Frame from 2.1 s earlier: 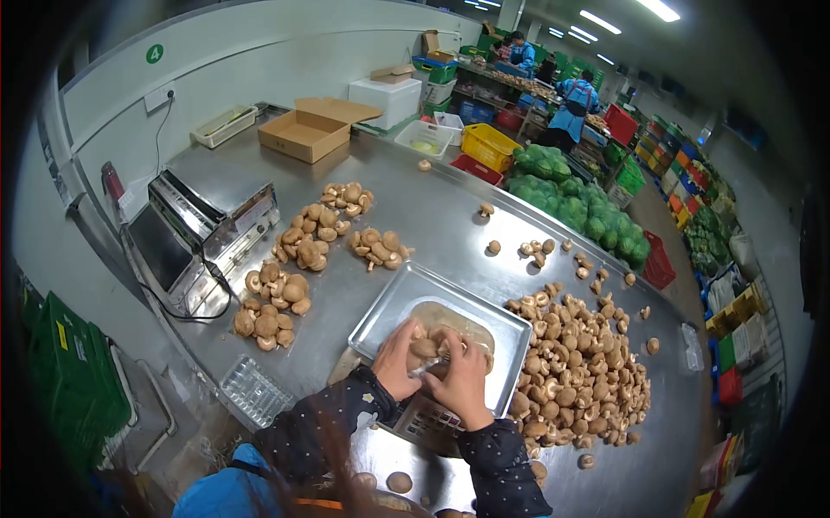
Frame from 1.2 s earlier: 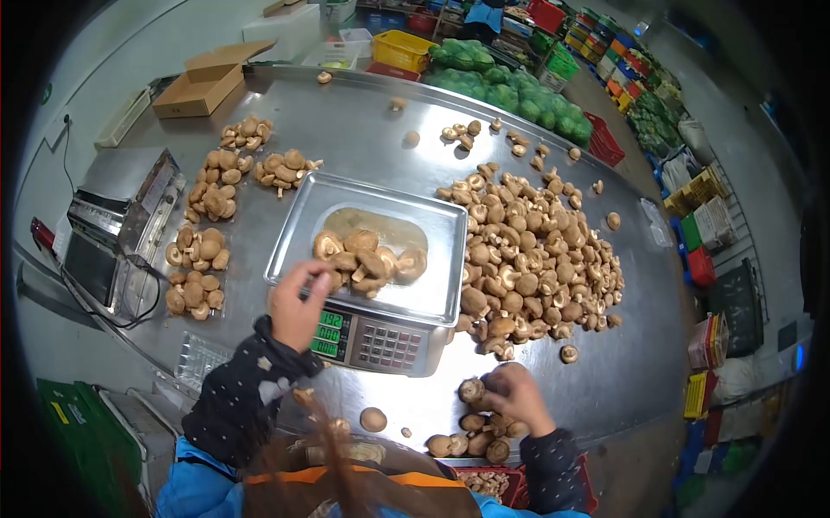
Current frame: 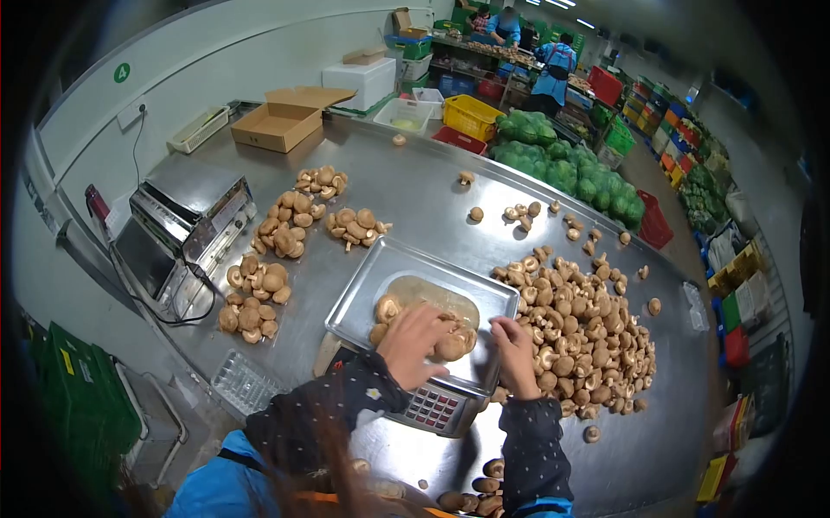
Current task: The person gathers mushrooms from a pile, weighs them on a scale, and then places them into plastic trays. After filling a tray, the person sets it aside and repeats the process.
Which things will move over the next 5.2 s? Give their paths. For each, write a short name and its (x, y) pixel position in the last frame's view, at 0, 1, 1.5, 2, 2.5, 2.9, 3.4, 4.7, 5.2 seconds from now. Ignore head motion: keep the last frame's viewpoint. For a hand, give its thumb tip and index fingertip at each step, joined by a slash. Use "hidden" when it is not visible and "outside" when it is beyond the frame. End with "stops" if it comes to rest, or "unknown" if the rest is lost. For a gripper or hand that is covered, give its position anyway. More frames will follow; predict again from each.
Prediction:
clear plastic tray of mushrooms: (421, 332) (427, 332) (427, 328) (326, 250) (352, 254) (345, 245) stops
clear plastic tray of mushrooms: (246, 386) (246, 386) (246, 386) hidden hidden hidden hidden (259, 399) (283, 431)
left hand: (442, 365)/(449, 326) (429, 319)/(420, 291) (418, 328)/(388, 294) (311, 238)/(294, 211) unknown
right hand: (493, 329)/(491, 323) (434, 353)/(453, 317) (442, 360)/(451, 322) (326, 266)/(341, 240) (344, 265)/(367, 255) (347, 242)/(374, 241) (359, 248)/(385, 249) (278, 399)/(280, 393) (297, 412)/(297, 402)

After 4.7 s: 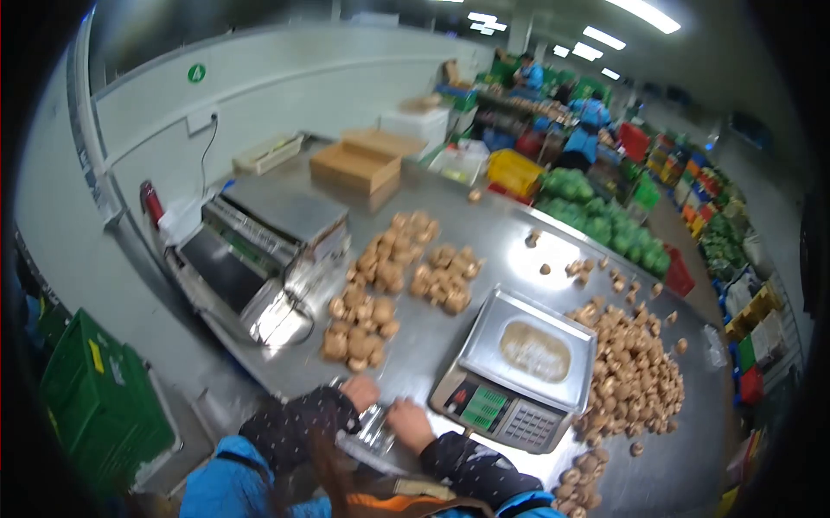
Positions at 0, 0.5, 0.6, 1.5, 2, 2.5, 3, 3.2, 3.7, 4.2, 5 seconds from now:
clear plastic tray of mushrooms: (370, 425) (438, 446) (493, 451) (591, 484) (606, 476) (608, 423) (540, 353) stops
round brown mushroom: hidden hidden hidden hidden hidden hidden (548, 470) (548, 470) (548, 470) (548, 470) (547, 319)
left hand: (371, 399)/(370, 397) (452, 426)/(462, 416) (525, 428)/(542, 405) (617, 471)/(623, 463) (604, 478)/(611, 442) (592, 435)/(601, 377) (534, 367)/(511, 327) (519, 326)/(503, 308) (547, 355)/(531, 327) (535, 463)/(547, 456) (510, 357)/(510, 335)
right hand: (396, 423)/(397, 418) (445, 428)/(441, 420) (516, 444)/(509, 433) (601, 488)/(600, 483) (606, 475)/(600, 472) (606, 418)/(599, 414) (554, 329)/(550, 330) (580, 355)/(581, 341) (571, 362)/(576, 357) (568, 479)/(578, 470) (545, 328)/(551, 311)

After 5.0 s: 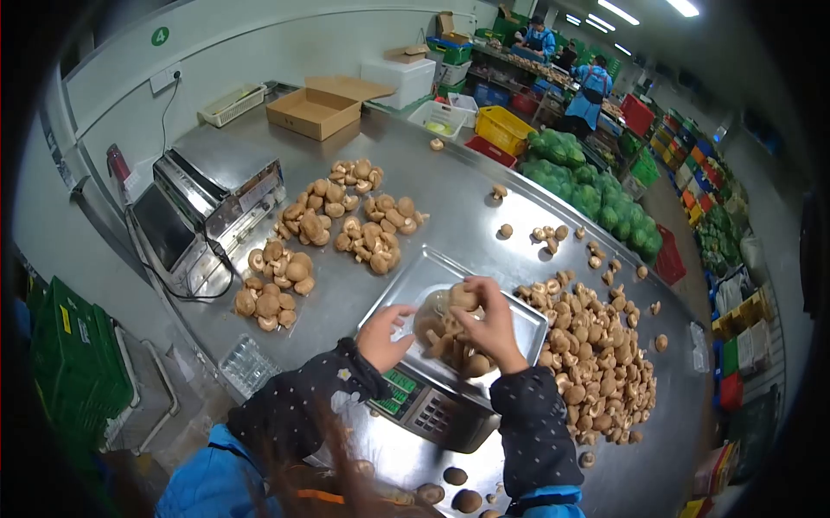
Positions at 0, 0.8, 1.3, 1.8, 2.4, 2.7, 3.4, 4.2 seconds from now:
clear plastic tray of mushrooms: (456, 339) (456, 339) (456, 339) (472, 344) (341, 251) (260, 184) (220, 159) (220, 159)
clear plastic tray of mushrooms: (249, 365) (249, 365) (249, 365) (249, 365) (249, 365) hidden hidden (260, 378)
round brown mushroom: (463, 297) (442, 305) (442, 305) hidden hidden hidden hidden hidden
round brown mushroom: (455, 475) (456, 476) (469, 339) hidden hidden hidden hidden hidden
left hand: (410, 338)/(413, 311) (407, 329)/(408, 315) (387, 335)/(390, 320) (470, 331)/(445, 293) (317, 245)/(296, 208) (243, 167)/(243, 153) (189, 151)/(188, 146) (261, 360)/(259, 357)
right hand: (458, 309)/(469, 287) (442, 486)/(456, 467) (461, 354)/(484, 332) (500, 367)/(514, 341) (367, 281)/(388, 248) (261, 191)/(282, 177) (229, 177)/(241, 161) (274, 374)/(278, 369)

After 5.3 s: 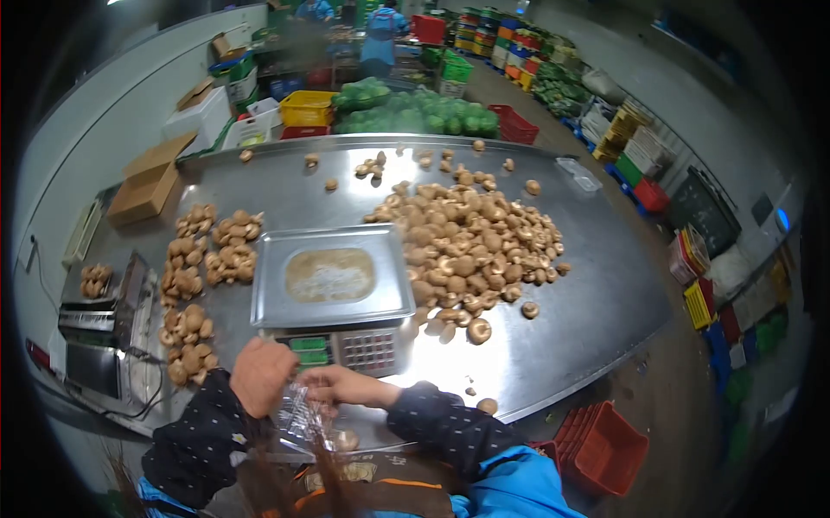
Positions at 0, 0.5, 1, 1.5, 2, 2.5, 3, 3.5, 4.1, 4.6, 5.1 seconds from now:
clear plastic tray of mushrooms: (303, 414) (588, 305) (537, 268) (528, 294) (508, 301) (347, 285) (334, 278) stops
round brown mushroom: hidden hidden hidden hidden hidden hidden hidden hidden hidden (458, 265) (364, 231)
left hand: (291, 374)/(294, 365) (454, 326)/(451, 294) (445, 323)/(444, 299) (438, 351)/(436, 332) (456, 323)/(430, 265) (338, 301)/(306, 253) (295, 279)/(288, 269) (318, 293)/(297, 266) (333, 299)/(324, 244) (255, 319)/(244, 304) (262, 315)/(254, 302)
right hand: (312, 392)/(301, 385) (599, 304)/(599, 299) (550, 262)/(545, 257) (536, 285)/(532, 280) (519, 297)/(506, 289) (354, 270)/(345, 269) (368, 295)/(357, 255) (352, 294)/(346, 251) (345, 293)/(332, 249) (460, 276)/(458, 252) (362, 242)/(362, 219)

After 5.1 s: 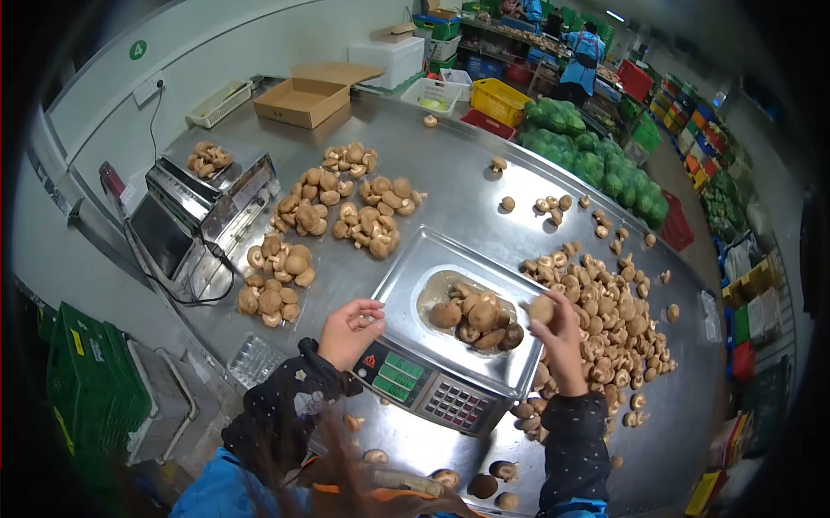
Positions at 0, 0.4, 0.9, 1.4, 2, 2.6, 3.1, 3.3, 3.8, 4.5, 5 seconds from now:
clear plastic tray of mushrooms: (475, 317) (475, 317) (475, 317) (477, 317) (480, 317) (477, 317) (479, 317) (476, 316) (485, 320) (487, 316) (339, 311)
round brown mushroom: (541, 310) (446, 289) hidden hidden hidden hidden hidden hidden hidden hidden hidden
brown mushroom with stem: (503, 470) (503, 470) (503, 470) (503, 470) (503, 470) (514, 463) (514, 307) (515, 309) (519, 309) (441, 307) (372, 302)
left hand: (381, 327)/(380, 307) (380, 331)/(379, 312) (433, 281)/(431, 262) (450, 300)/(459, 273) (452, 298)/(444, 268) (426, 260)/(427, 260) (475, 284)/(454, 258) (452, 268)/(434, 254) (486, 299)/(451, 263) (485, 311)/(452, 272) (328, 310)/(304, 269)
right hand: (533, 322)/(545, 294) (447, 302)/(452, 272) (515, 337)/(534, 302) (490, 348)/(515, 312) (498, 352)/(527, 315) (509, 466)/(506, 454) (517, 320)/(523, 303) (557, 332)/(562, 319) (537, 315)/(540, 307) (526, 331)/(531, 310) (371, 331)/(377, 299)

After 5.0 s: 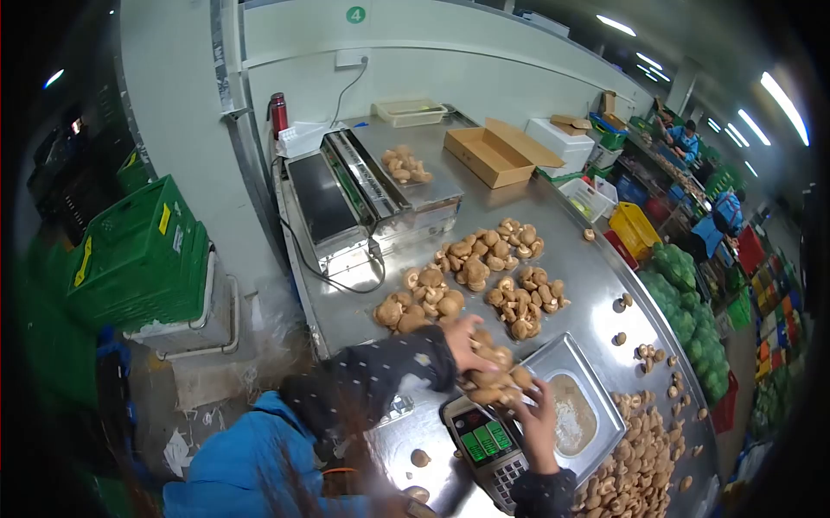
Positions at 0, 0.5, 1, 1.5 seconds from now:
clear plastic tray of mushrooms: (493, 372) (485, 320) (494, 338) (481, 334)
brown mushroom with stem: (521, 377) (517, 359) (513, 347) (500, 342)
left hand: (490, 368)/(480, 323) (485, 312)/(474, 275) (497, 336)/(488, 314) (484, 330)/(476, 305)
right hand: (515, 400)/(530, 377) (504, 326)/(508, 327) (505, 348)/(521, 346) (491, 348)/(507, 347)

